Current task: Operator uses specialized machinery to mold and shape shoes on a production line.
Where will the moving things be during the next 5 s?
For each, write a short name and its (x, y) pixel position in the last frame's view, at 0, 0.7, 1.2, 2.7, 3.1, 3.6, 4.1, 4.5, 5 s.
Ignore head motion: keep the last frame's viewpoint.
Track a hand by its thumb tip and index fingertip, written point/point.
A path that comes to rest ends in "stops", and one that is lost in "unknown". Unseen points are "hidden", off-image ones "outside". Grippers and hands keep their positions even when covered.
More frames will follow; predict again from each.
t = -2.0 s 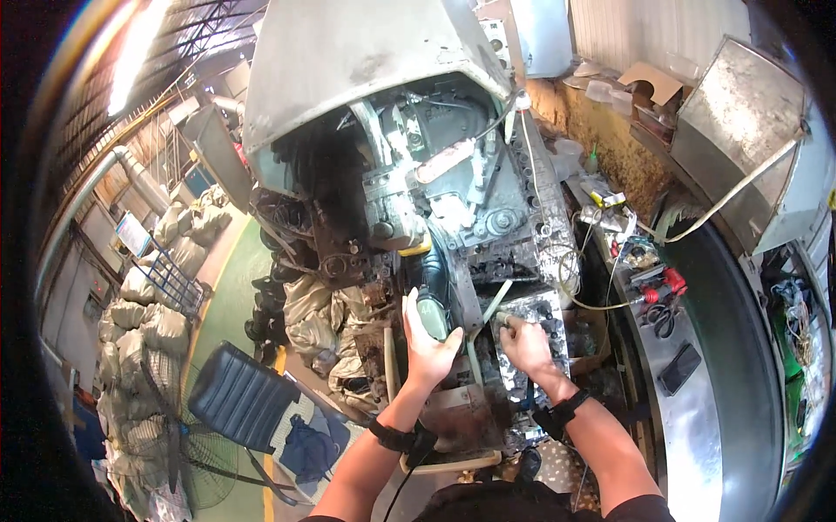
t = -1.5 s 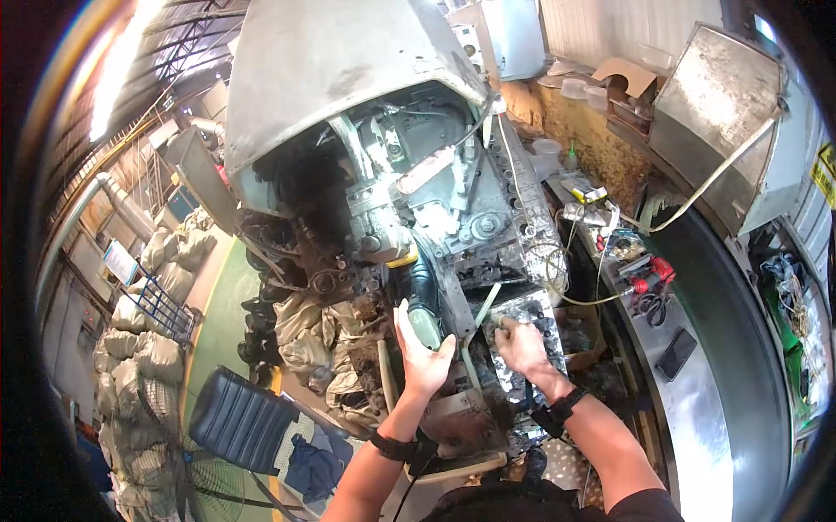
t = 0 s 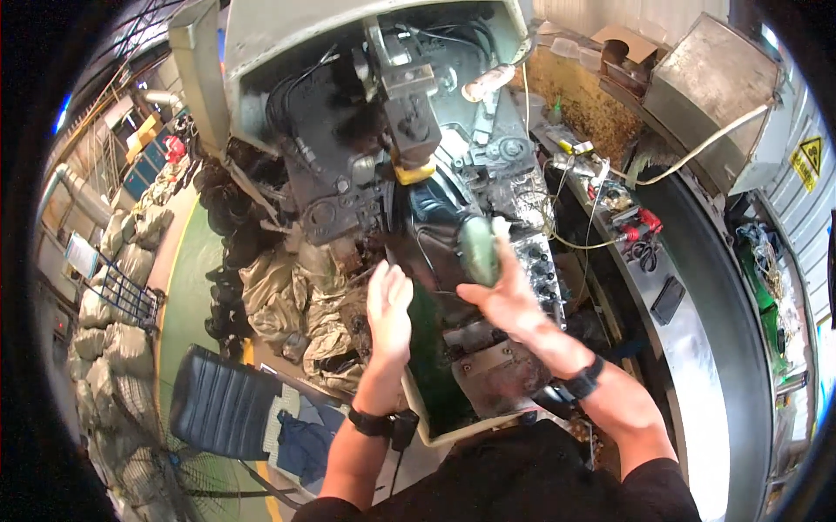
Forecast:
black leather boot on a green last: (444, 235) (646, 360) (723, 422) (765, 472) (765, 472) hidden hidden hidden hidden
left hand: (406, 283)/(389, 263) (641, 347)/(634, 298) (660, 376)/(657, 369) (627, 309)/(637, 281) (623, 309)/(636, 279) (619, 310)/(634, 279) (619, 309)/(633, 277) (616, 307)/(630, 276) (612, 303)/(630, 273)
right hand: (465, 293)/(498, 233) (577, 453)/(631, 399) (725, 445)/(723, 441) (671, 469)/(692, 449) (669, 459)/(698, 437) (665, 460)/(700, 435) (661, 469)/(694, 440) (654, 470)/(687, 445) (656, 466)/(702, 436)

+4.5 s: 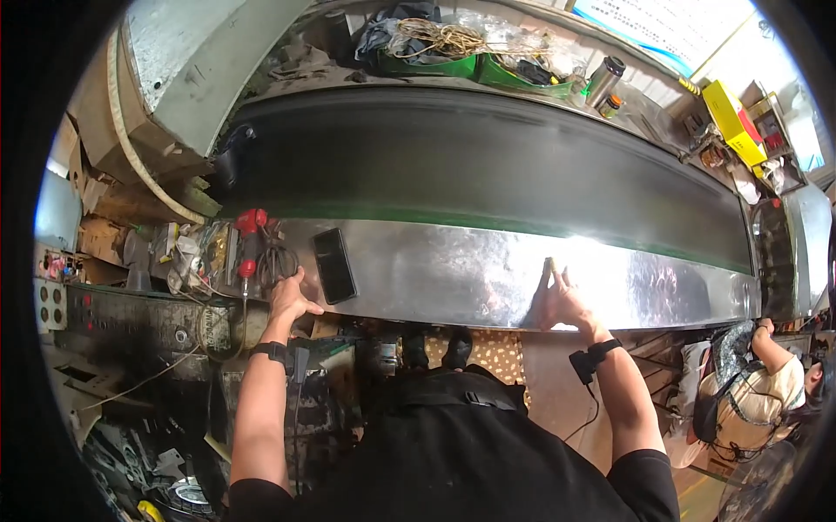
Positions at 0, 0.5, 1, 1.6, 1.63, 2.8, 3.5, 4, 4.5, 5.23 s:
black leather zip boot upper: (231, 157) (231, 157) (231, 157) (231, 157) (231, 157) (231, 157) (258, 143) (351, 178) (442, 179) (527, 235)
left hand: (320, 316)/(301, 266) (316, 315)/(298, 265) (316, 315)/(296, 265) (320, 317)/(299, 266) (320, 317)/(299, 266) (324, 316)/(303, 267) (272, 174)/(267, 161) (285, 126)/(282, 130) (280, 154)/(271, 155) (377, 235)/(388, 203)
right hand: (546, 330)/(549, 272) (543, 327)/(554, 256) (538, 328)/(557, 258) (540, 331)/(557, 261) (540, 331)/(556, 261) (547, 329)/(558, 260) (535, 272)/(530, 234) (423, 196)/(448, 193) (496, 224)/(514, 221) (573, 280)/(552, 272)

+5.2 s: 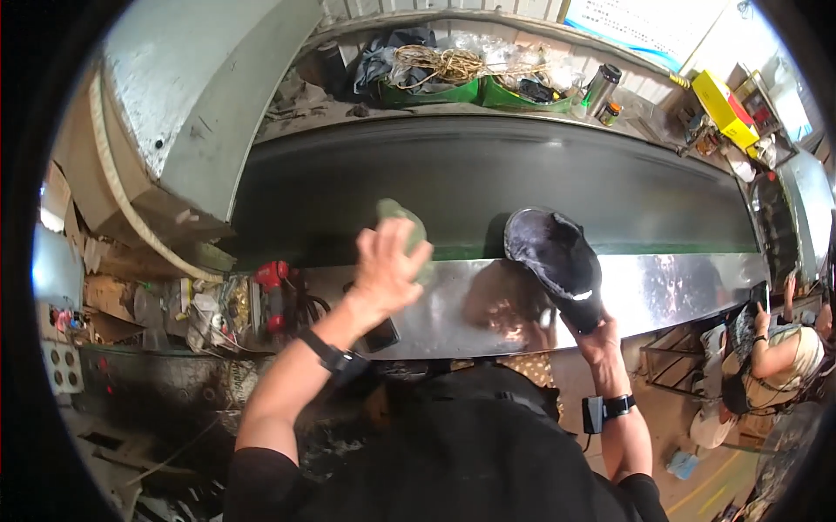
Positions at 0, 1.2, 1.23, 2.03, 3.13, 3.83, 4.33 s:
black leather zip boot upper: (558, 264) (515, 326) (517, 325) (521, 369) outside outside outside
pale green shoe last: (402, 235) hidden hidden (557, 418) outside outside outside
left hand: (414, 284)/(423, 251) (452, 261)/(451, 271) (446, 269)/(447, 279) (432, 316)/(424, 313) outside outside outside
right hand: (602, 298)/(581, 292) (526, 385)/(550, 341) (525, 390)/(546, 347) (540, 384)/(548, 325) outside outside outside

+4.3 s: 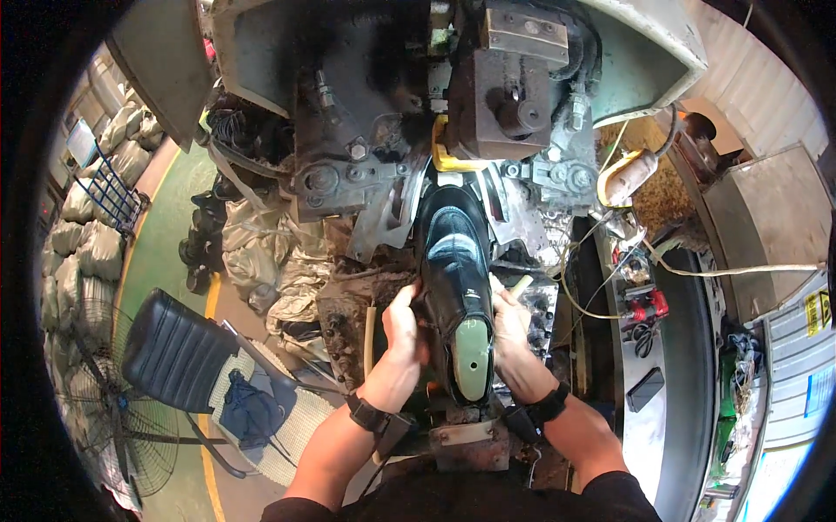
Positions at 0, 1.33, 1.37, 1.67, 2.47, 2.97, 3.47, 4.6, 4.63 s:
black leather zip boot upper: (456, 274) (453, 274) (453, 274) (453, 274) (453, 274) (453, 274) (453, 274) (397, 231) (392, 225)
pale green shoe last: (472, 356) (467, 362) (467, 362) (467, 362) (467, 362) (467, 362) (467, 362) (412, 289) (402, 283)
left hand: (415, 282)/(434, 282) (329, 322)/(328, 321) (333, 327)/(330, 325) (302, 359)/(299, 361) (329, 337)/(324, 333) (395, 326)/(394, 305) (391, 311)/(393, 304) (416, 279)/(374, 240) (406, 277)/(363, 238)
right hand: (485, 287)/(485, 275) (545, 306)/(553, 298) (543, 310)/(557, 299) (573, 332)/(594, 325) (564, 348)/(568, 338) (575, 400)/(578, 394) outside (602, 482)/(627, 466) (600, 482)/(624, 464)

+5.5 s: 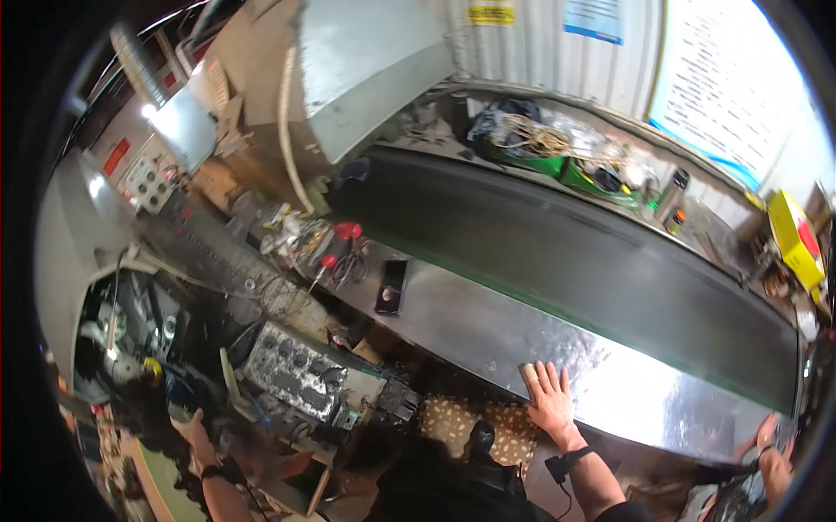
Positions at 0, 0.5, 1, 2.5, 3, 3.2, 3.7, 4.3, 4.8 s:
black leather zip boot upper: (180, 394) (182, 395) (184, 396) (442, 403) (502, 364) (494, 371) (485, 344) (519, 343) (647, 338)
pale green shoe last: (182, 414) (181, 414) (185, 414) (427, 497) hidden hidden hidden (545, 297) (678, 330)
left hand: (199, 410)/(174, 405) (201, 412)/(175, 410) (205, 411)/(177, 409) (407, 382)/(402, 341) (365, 292)/(413, 278) (413, 279)/(471, 277) (418, 252)/(441, 244) (436, 242)/(443, 246) (446, 319)/(445, 310)
right hand: (536, 403)/(533, 372) (540, 402)/(536, 371) (531, 398)/(536, 366) (468, 416)/(464, 355) (575, 392)/(545, 369) (532, 375)/(498, 365) (547, 357)/(504, 345) (553, 328)/(585, 296) (682, 332)/(680, 331)

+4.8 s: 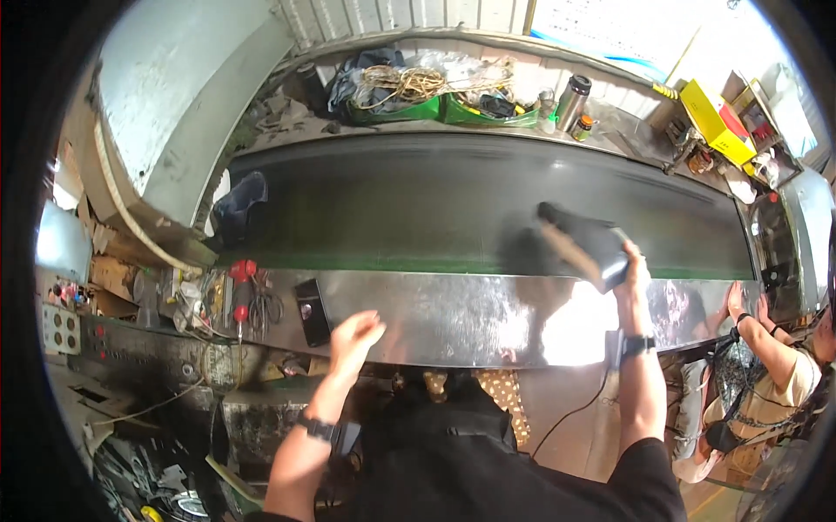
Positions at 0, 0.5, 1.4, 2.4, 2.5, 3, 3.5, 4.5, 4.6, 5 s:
black leather zip boot upper: (585, 248) (650, 230) (650, 230) hidden hidden hidden hidden hidden hidden hidden
black leather zip boot upper: (239, 205) (239, 205) (370, 270) (486, 281) (497, 286) (506, 325) (435, 307) (376, 340) (340, 348) (292, 442)
pale green shoe last: hidden hidden hidden (307, 211) (344, 235) (405, 304) (449, 353) (388, 454) (363, 485) outside
left hand: (381, 328)/(375, 316) (348, 296)/(351, 294) (259, 199)/(255, 200) (298, 247)/(299, 217) (339, 278)/(346, 252) (435, 319)/(443, 317) (390, 244)/(390, 255) (268, 333)/(258, 318) (232, 380)/(223, 366) outside/(198, 518)
right hand: (625, 242)/(622, 239) (425, 354)/(420, 314) (390, 262)/(418, 247) (536, 321)/(520, 310) (546, 327)/(529, 317) (549, 361)/(562, 332) (429, 378)/(474, 335) (398, 420)/(363, 425) (368, 457)/(339, 463) (253, 521)/(255, 516)

